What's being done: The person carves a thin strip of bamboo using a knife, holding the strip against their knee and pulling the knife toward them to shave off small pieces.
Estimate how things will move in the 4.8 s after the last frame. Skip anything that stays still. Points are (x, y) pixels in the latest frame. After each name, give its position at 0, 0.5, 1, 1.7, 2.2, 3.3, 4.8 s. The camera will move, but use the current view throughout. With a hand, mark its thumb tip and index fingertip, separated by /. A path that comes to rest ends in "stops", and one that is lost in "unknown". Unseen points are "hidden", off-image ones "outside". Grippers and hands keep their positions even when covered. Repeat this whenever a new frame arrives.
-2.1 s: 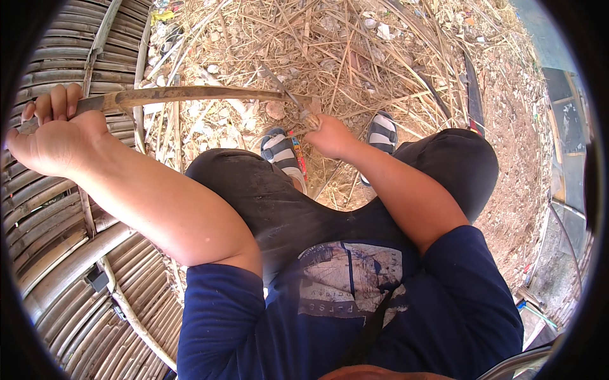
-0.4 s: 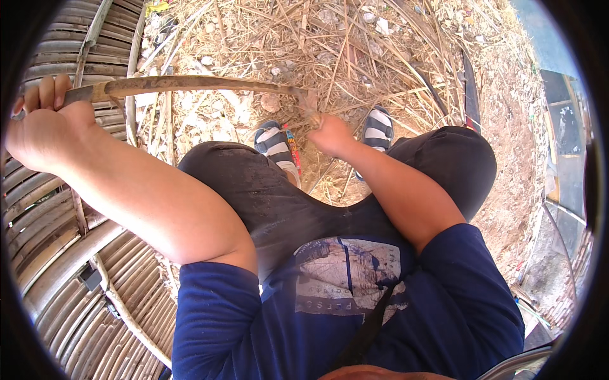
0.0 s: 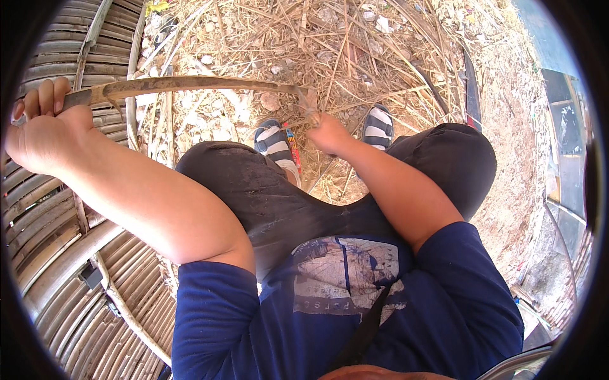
long bamboo strip: (176, 83) (176, 81) (170, 80) (170, 82) (175, 80) (171, 88) (179, 43)
machete with wooden handle: (304, 101) (270, 92) (256, 84) (271, 86) (271, 100) (299, 101) outside
right hand: (307, 134)/(313, 125) (295, 132)/(298, 121) (287, 131)/(289, 117) (292, 131)/(295, 118) (288, 135)/(289, 121) (309, 135)/(314, 122) (289, 73)/(291, 47)

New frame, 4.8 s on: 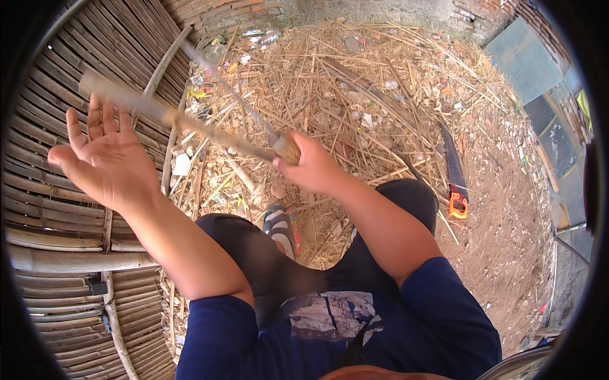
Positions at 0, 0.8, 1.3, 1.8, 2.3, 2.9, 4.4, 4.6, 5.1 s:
long bamboo strip: (219, 136) (396, 76) (292, 88) (194, 130) (213, 101) (246, 100) (287, 108) (290, 109) (304, 115)
machete with wooden handle: (247, 107) (439, 78) (394, 102) (352, 122) (294, 76) (323, 90) (361, 69) (349, 78) (323, 99)
left hand: (51, 160)/(82, 105) (352, 175)/(334, 154) (230, 102)/(230, 74) (144, 137)/(159, 120) (220, 100)/(229, 98) (272, 107)/(236, 91) (298, 116)/(289, 122) (296, 115)/(290, 124) (307, 122)/(300, 130)
right hand: (278, 162)/(281, 146) (391, 82)/(395, 82) (369, 94)/(363, 95) (329, 131)/(328, 133) (314, 128)/(324, 115) (403, 113)/(392, 94) (431, 73)/(425, 68) (419, 81)/(412, 77) (385, 95)/(382, 90)

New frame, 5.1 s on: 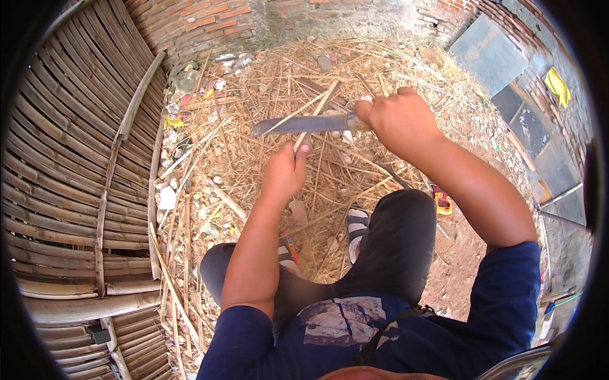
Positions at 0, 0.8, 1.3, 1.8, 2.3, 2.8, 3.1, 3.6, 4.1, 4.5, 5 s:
long bamboo strip: (301, 140) (303, 141) (305, 143) (297, 147) (242, 155) (221, 171) (216, 185) (218, 185) (214, 187) (212, 186) (203, 194)
machete with wooden handle: (324, 123) (328, 103) (329, 103) (409, 51) (372, 101) (296, 151) (286, 176) (281, 178) (269, 169) (291, 220) (268, 197)
left hand: (305, 146)/(297, 154) (309, 147)/(301, 156) (310, 150)/(301, 158) (300, 154)/(295, 161) (236, 130)/(243, 134) (186, 133)/(199, 126) (153, 145)/(180, 147) (146, 146)/(164, 153) (145, 147)/(162, 153) (138, 149)/(158, 153) (117, 172)/(140, 166)
right hand: (382, 116)/(379, 111) (382, 107)/(376, 102) (384, 109)/(379, 104) (441, 80)/(438, 72) (379, 140)/(385, 130) (307, 191)/(315, 187) (292, 206)/(300, 204) (287, 207)/(294, 204) (276, 206)/(281, 195) (304, 243)/(304, 234) (277, 229)/(281, 221)

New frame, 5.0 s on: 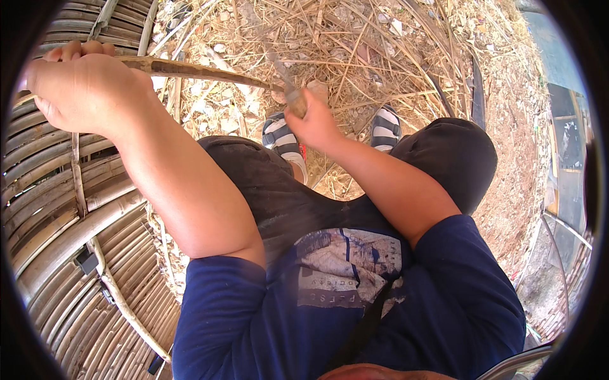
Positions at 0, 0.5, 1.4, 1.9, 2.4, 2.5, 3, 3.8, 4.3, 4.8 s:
long bamboo strip: (171, 68) (167, 70) (167, 69) (170, 64) (172, 67) (173, 64) (170, 70) (165, 81) (176, 61) (172, 68)
machete with wooden handle: (282, 72) (262, 55) (282, 101) (271, 96) (260, 59) (277, 86) (265, 53) (278, 108) (280, 81) (278, 95)
right hand: (287, 116)/(295, 105) (279, 110)/(284, 95) (294, 131)/(300, 119) (285, 124)/(289, 111) (274, 111)/(279, 97) (282, 121)/(287, 108) (274, 105)/(281, 92) (291, 130)/(296, 117) (290, 117)/(301, 108) (291, 128)/(298, 121)

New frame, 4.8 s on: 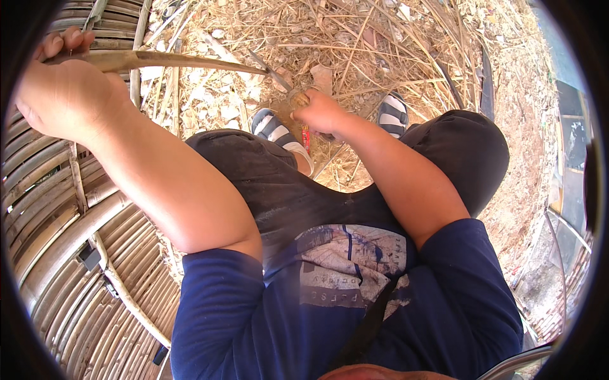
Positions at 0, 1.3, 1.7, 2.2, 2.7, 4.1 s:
long bamboo strip: (160, 59) (170, 64) (169, 61) (165, 70) (165, 69) (167, 61)
machete with wooden handle: (281, 81) (288, 26) (287, 96) (285, 110) (301, 60) (286, 68)
right hand: (294, 116)/(301, 108) (281, 68)/(294, 54) (301, 125)/(304, 115) (298, 133)/(300, 120) (304, 96)/(308, 91) (297, 107)/(301, 98)

